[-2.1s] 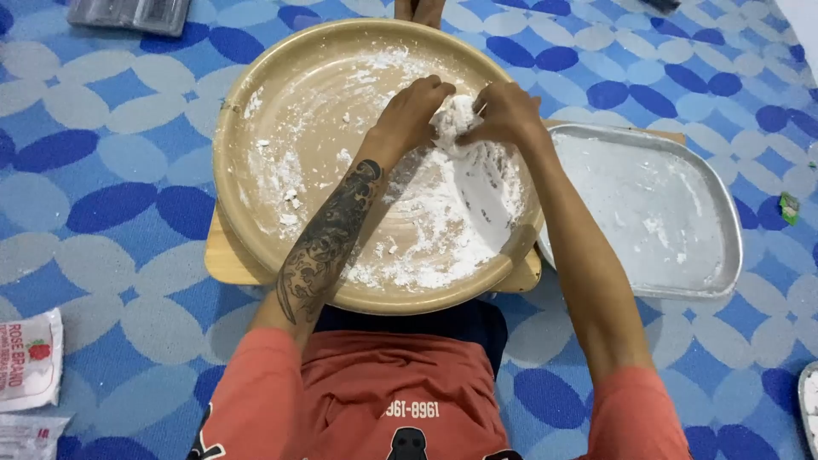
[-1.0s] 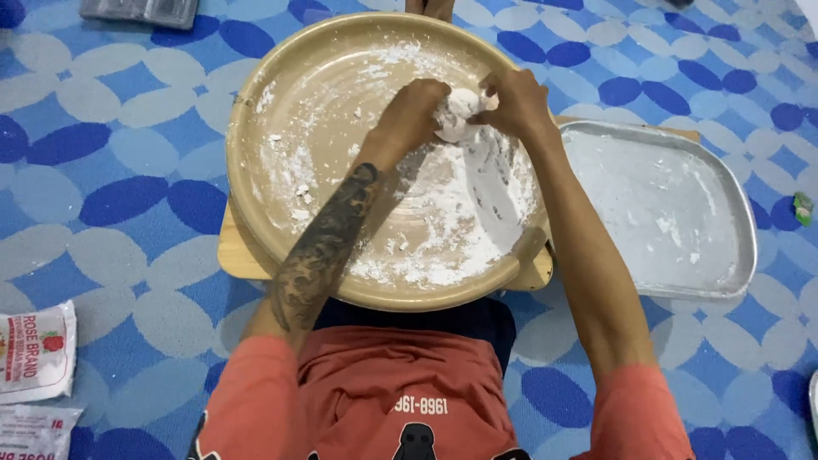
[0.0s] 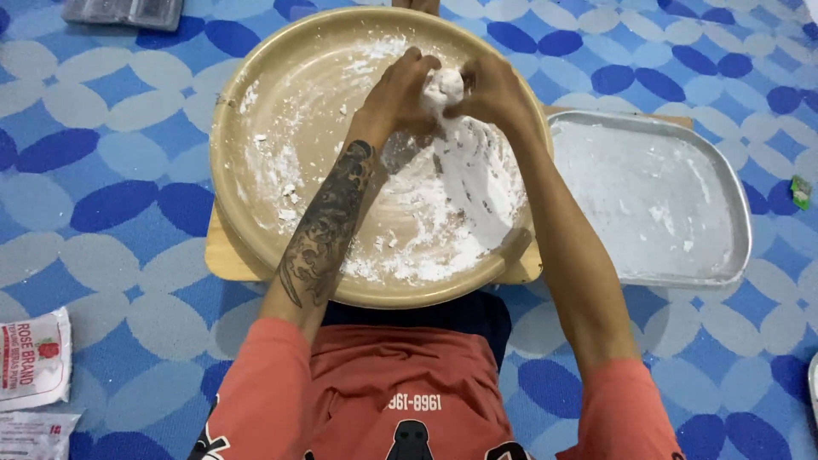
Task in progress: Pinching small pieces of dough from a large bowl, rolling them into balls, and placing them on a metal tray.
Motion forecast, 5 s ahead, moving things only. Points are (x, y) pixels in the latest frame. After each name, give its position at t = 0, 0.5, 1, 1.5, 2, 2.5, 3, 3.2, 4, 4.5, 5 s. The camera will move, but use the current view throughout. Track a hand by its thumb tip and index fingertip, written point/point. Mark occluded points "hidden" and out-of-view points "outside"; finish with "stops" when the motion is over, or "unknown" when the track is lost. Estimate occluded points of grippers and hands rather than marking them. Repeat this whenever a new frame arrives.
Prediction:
large white dough lump: (444, 92) (457, 114) (449, 124) (445, 116) (464, 101) (454, 109) (442, 117) (443, 119) (352, 179) (359, 181) (352, 178)
left hand: (426, 123)/(438, 64) (450, 111)/(452, 89) (429, 128)/(437, 119) (431, 119)/(430, 105) (442, 122)/(436, 80) (428, 117)/(436, 91) (420, 117)/(428, 98) (417, 122)/(427, 102) (325, 183)/(333, 129) (332, 186)/(344, 160) (337, 185)/(338, 153)
right hand: (450, 115)/(464, 94) (466, 137)/(474, 116) (465, 141)/(456, 108) (464, 131)/(454, 107) (460, 91)/(472, 56) (465, 106)/(465, 88) (458, 129)/(461, 109) (454, 119)/(461, 105) (356, 182)/(354, 166) (378, 182)/(374, 166) (364, 181)/(361, 162)

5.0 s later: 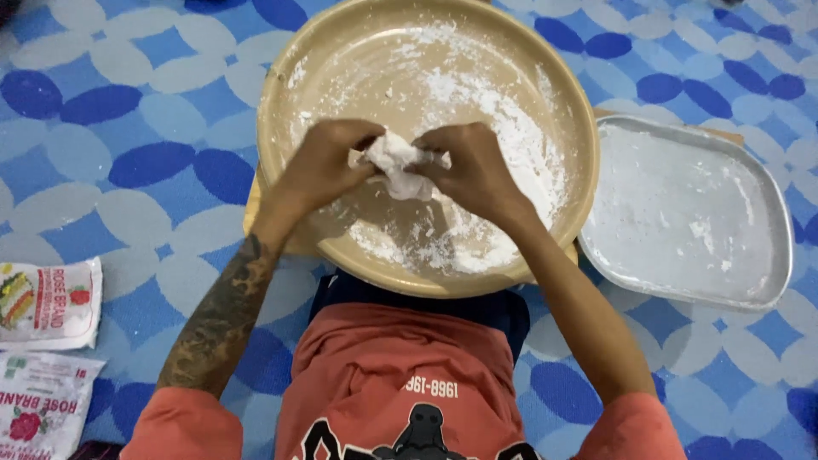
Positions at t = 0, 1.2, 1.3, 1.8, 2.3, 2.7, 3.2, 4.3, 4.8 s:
large white dough lump: (400, 164) (396, 196) (399, 197) (397, 194) (391, 193) (397, 198) stops
left hand: (384, 170)/(389, 137) (361, 195)/(376, 182) (362, 194)/(376, 181) (366, 198)/(378, 177) (368, 199)/(384, 171) (386, 202)/(396, 174) (382, 198)/(391, 174) (385, 213)/(389, 153) (424, 213)/(421, 207)
right hand: (412, 168)/(412, 149) (415, 122)/(408, 110) (408, 104)/(400, 94) (398, 120)/(394, 120) (415, 200)/(413, 191) (417, 220)/(417, 196) (428, 221)/(423, 208) (436, 219)/(434, 214) (442, 221)/(440, 209)

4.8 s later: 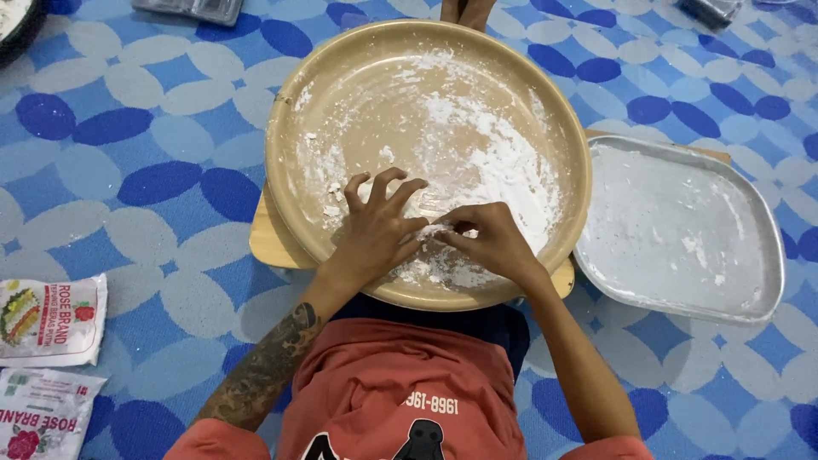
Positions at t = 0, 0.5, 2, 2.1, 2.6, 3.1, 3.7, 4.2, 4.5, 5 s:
small white dough piece: (437, 230) (452, 221) (457, 225) (460, 219) (454, 219) (464, 198) (459, 204) (463, 200) (469, 201) (461, 206)
left hand: (424, 232)/(421, 226) (427, 232)/(418, 229) (437, 234)/(435, 202) (440, 231)/(439, 217) (451, 222)/(445, 217) (405, 201)/(404, 190) (405, 204)/(403, 192) (403, 205)/(403, 193) (404, 206)/(404, 193) (409, 201)/(409, 189)
right hand: (442, 239)/(439, 228) (456, 230)/(452, 220) (467, 236)/(457, 221) (462, 236)/(461, 214) (458, 230)/(464, 216) (472, 200)/(468, 191) (463, 208)/(461, 206) (476, 206)/(468, 188) (491, 202)/(475, 193) (476, 217)/(461, 207)

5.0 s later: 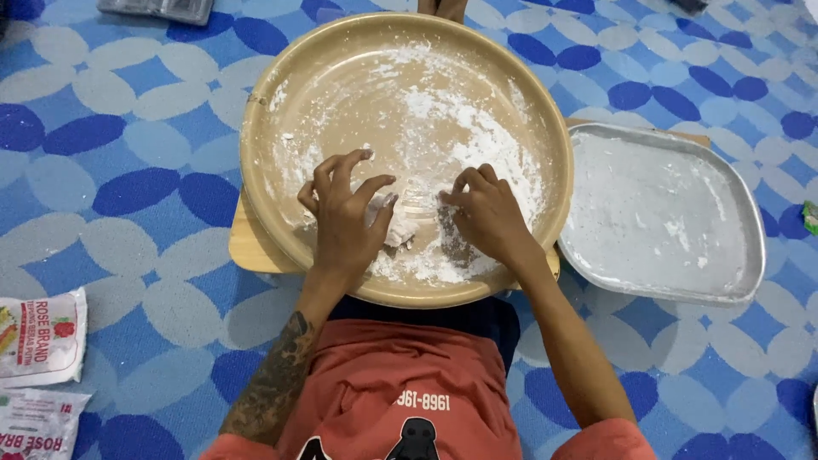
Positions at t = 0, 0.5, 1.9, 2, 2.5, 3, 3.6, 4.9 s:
small white dough piece: (446, 201) (445, 200) (433, 196) (431, 194) (442, 176) (449, 181) stops
left hand: (392, 197)/(392, 185) (412, 189)/(417, 180) (405, 178)/(409, 168) (407, 178)/(412, 167) (434, 194)/(440, 173) (440, 190)/(445, 171) (440, 173)/(440, 172) (439, 185)/(446, 175)
right hand: (461, 211)/(446, 202) (454, 209)/(452, 191) (433, 202)/(429, 200) (434, 201)/(433, 192) (450, 191)/(452, 173) (451, 182)/(451, 176) (443, 194)/(449, 186) (435, 202)/(448, 182)

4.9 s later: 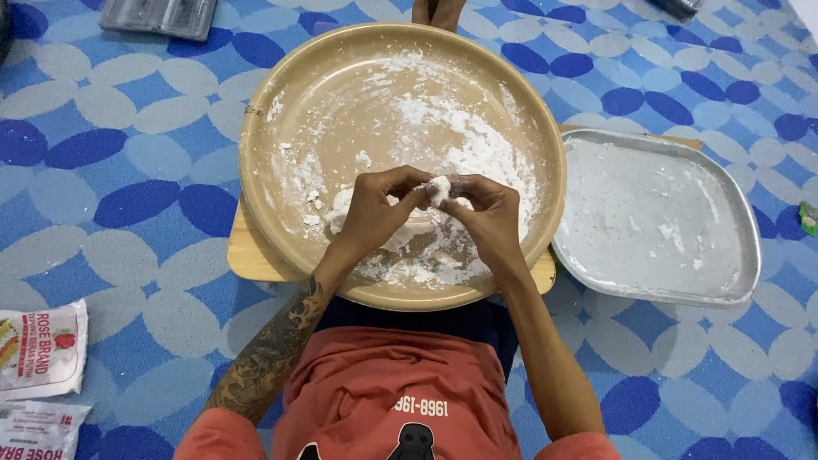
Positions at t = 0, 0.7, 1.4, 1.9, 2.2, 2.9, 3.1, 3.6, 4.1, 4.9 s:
right hand: (428, 206)/(440, 186) (435, 197)/(441, 186) (448, 189)/(451, 192) (428, 205)/(438, 194) (435, 200)/(443, 191) (441, 189)/(442, 199) (435, 194)/(441, 195) (433, 198)/(440, 199) (440, 188)/(442, 185) (437, 188)/(438, 189)

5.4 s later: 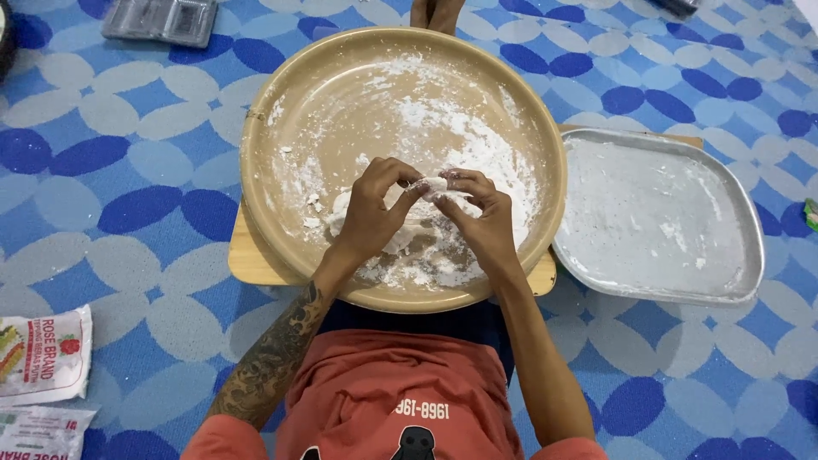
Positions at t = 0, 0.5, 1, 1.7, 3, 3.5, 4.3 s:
right hand: (432, 199)/(438, 194) (425, 207)/(436, 199) (426, 208)/(439, 199) (431, 208)/(443, 192) (437, 199)/(443, 201) (429, 208)/(439, 206) (431, 215)/(440, 196)

